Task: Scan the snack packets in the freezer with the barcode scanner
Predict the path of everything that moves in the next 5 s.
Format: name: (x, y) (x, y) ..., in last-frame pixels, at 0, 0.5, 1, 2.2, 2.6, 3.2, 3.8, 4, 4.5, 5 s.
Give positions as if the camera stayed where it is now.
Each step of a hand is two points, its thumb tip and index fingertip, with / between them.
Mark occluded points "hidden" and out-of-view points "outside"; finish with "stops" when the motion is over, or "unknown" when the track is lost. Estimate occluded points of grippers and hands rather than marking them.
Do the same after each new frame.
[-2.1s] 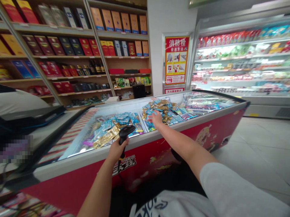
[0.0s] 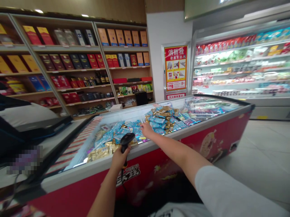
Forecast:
black handheld barcode scanner: (126, 143) (131, 139) (133, 143) (132, 144) (132, 144) (119, 143) (125, 142) (125, 143) (129, 144) (139, 143)
light blue snack packet: (137, 128) (141, 128) (145, 131) (156, 125) hidden hidden hidden hidden hidden hidden
gold foil snack packet: hidden hidden hidden hidden hidden (132, 140) (135, 139) (134, 140) (142, 134) (148, 136)
left hand: (130, 146)/(129, 149) (136, 143)/(133, 144) (136, 144)/(134, 150) (136, 145)/(134, 150) (136, 146)/(134, 150) (124, 144)/(124, 147) (129, 146)/(128, 149) (129, 146)/(128, 148) (133, 147)/(131, 149) (143, 146)/(141, 147)
right hand: (141, 129)/(140, 128) (147, 132)/(147, 132) (150, 134)/(150, 133) (156, 123)/(156, 121) unknown

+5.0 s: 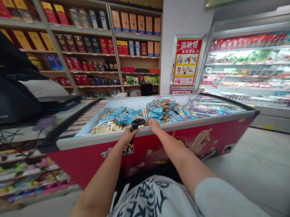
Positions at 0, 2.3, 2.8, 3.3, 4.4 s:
black handheld barcode scanner: (136, 126) (114, 124) (119, 124) (128, 126) (128, 126)
light blue snack packet: hidden (125, 119) (134, 119) (141, 117) (150, 108)
left hand: (139, 129)/(137, 130) (118, 125)/(119, 128) (123, 126)/(123, 127) (131, 128)/(131, 130) (131, 129)/(130, 130)
right hand: (150, 123)/(148, 122) (121, 116)/(125, 118) (137, 118)/(138, 118) (143, 119)/(145, 116) (148, 110)/(148, 108)

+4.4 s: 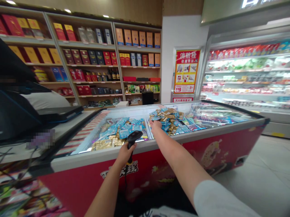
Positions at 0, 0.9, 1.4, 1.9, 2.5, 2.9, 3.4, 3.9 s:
light blue snack packet: hidden (140, 126) (137, 127) (141, 129) (141, 130) (143, 126) (149, 120) (154, 114)
right hand: (153, 121)/(153, 119) (144, 123)/(144, 122) (137, 133)/(142, 125) (143, 134)/(144, 127) (143, 135)/(145, 133) (145, 128)/(145, 127) unknown

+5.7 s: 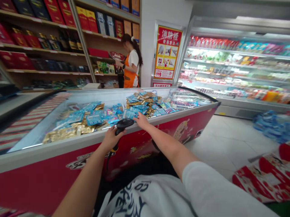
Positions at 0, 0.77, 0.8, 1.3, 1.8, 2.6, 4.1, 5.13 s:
black handheld barcode scanner: (122, 127) (123, 125) (126, 125) (147, 125) (140, 123) (131, 119) (153, 133) (150, 132)
light blue snack packet: (131, 114) (142, 113) (144, 114) (162, 120) (161, 110) hidden hidden hidden
light blue snack packet: (95, 119) (95, 119) (95, 119) (95, 119) (95, 119) (95, 119) (134, 124) (132, 126)
left hand: (125, 130)/(124, 130) (128, 130)/(126, 130) (130, 130)/(128, 130) (151, 131)/(147, 130) (145, 127)/(142, 127) (135, 123)/(134, 121) (128, 125)/(127, 127) (128, 127)/(127, 127)
right hand: (133, 118)/(135, 117) (145, 117)/(146, 112) (147, 118)/(149, 113) (163, 125)/(164, 121) (161, 110)/(159, 111) (139, 124)/(136, 124) (151, 142)/(151, 139) (147, 140)/(148, 137)

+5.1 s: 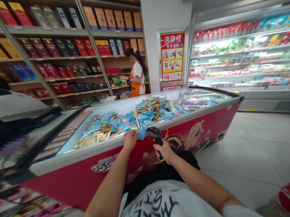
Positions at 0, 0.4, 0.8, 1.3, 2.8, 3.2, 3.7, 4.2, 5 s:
black handheld barcode scanner: (156, 136) (159, 134) (158, 118) (163, 114) (141, 129) (156, 131) stops
light blue snack packet: (142, 131) (144, 130) (151, 120) (154, 115) hidden hidden hidden hidden hidden
gold foil snack packet: hidden hidden hidden hidden (93, 128) (139, 123) (145, 124) (145, 128) (145, 127)
left hand: (138, 132)/(137, 133) (138, 131)/(137, 132) (149, 121)/(149, 121) (151, 117)/(150, 114) (99, 132)/(99, 130) (133, 127)/(134, 124) (138, 127)/(140, 125) stops
right hand: (154, 145)/(155, 142) (156, 141)/(157, 138) (154, 123)/(155, 120) (159, 118)/(160, 118) (141, 137)/(142, 134) (154, 138)/(155, 135) (154, 138)/(155, 136) (154, 139)/(155, 138) (154, 140)/(155, 138)

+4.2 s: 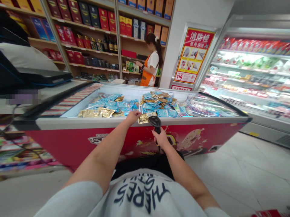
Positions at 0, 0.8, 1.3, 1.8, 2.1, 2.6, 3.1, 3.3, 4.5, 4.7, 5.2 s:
black handheld barcode scanner: (156, 124) (156, 124) (156, 119) (144, 106) (140, 107) (139, 109) (140, 108) (140, 108) (138, 109) stops
gold foil snack packet: (146, 118) (147, 117) (138, 105) (134, 106) hidden hidden hidden hidden hidden hidden hidden
light blue snack packet: hidden hidden hidden hidden hidden hidden (112, 103) (119, 101) (120, 104) stops
left hand: (141, 115)/(142, 115) (141, 115)/(142, 115) (132, 107)/(132, 105) (132, 106)/(132, 104) (135, 109)/(137, 109) unknown
right hand: (153, 131)/(154, 129) (153, 131)/(154, 130) (153, 125)/(154, 124) (141, 108)/(142, 109) (137, 111)/(139, 111) (136, 112)/(138, 112) (137, 112)/(138, 112) (137, 112)/(138, 112) (137, 115)/(138, 114) stops

